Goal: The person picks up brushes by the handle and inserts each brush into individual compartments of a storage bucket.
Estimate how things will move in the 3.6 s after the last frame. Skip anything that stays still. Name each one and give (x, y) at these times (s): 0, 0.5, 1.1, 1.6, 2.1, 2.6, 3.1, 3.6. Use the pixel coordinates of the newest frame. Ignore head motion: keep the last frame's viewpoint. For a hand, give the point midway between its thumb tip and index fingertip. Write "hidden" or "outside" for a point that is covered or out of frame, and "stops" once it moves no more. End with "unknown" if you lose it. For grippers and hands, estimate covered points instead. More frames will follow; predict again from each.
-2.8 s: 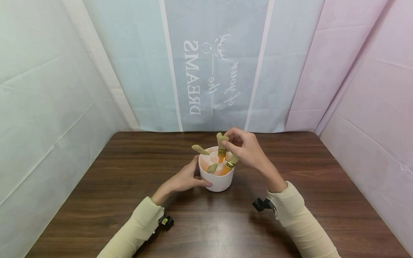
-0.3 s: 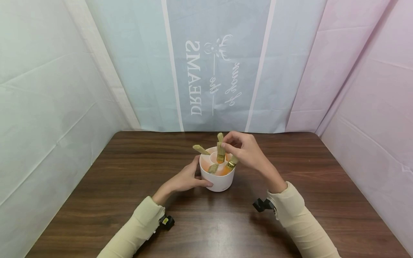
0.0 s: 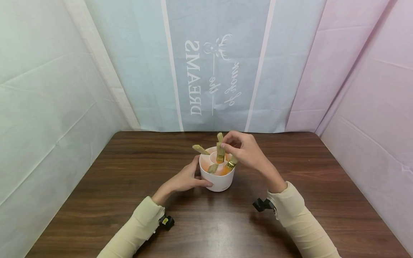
wooden-handled brush with orange bristles: (221, 153) (220, 153) (220, 153) (220, 154) (219, 155) (210, 154) stops

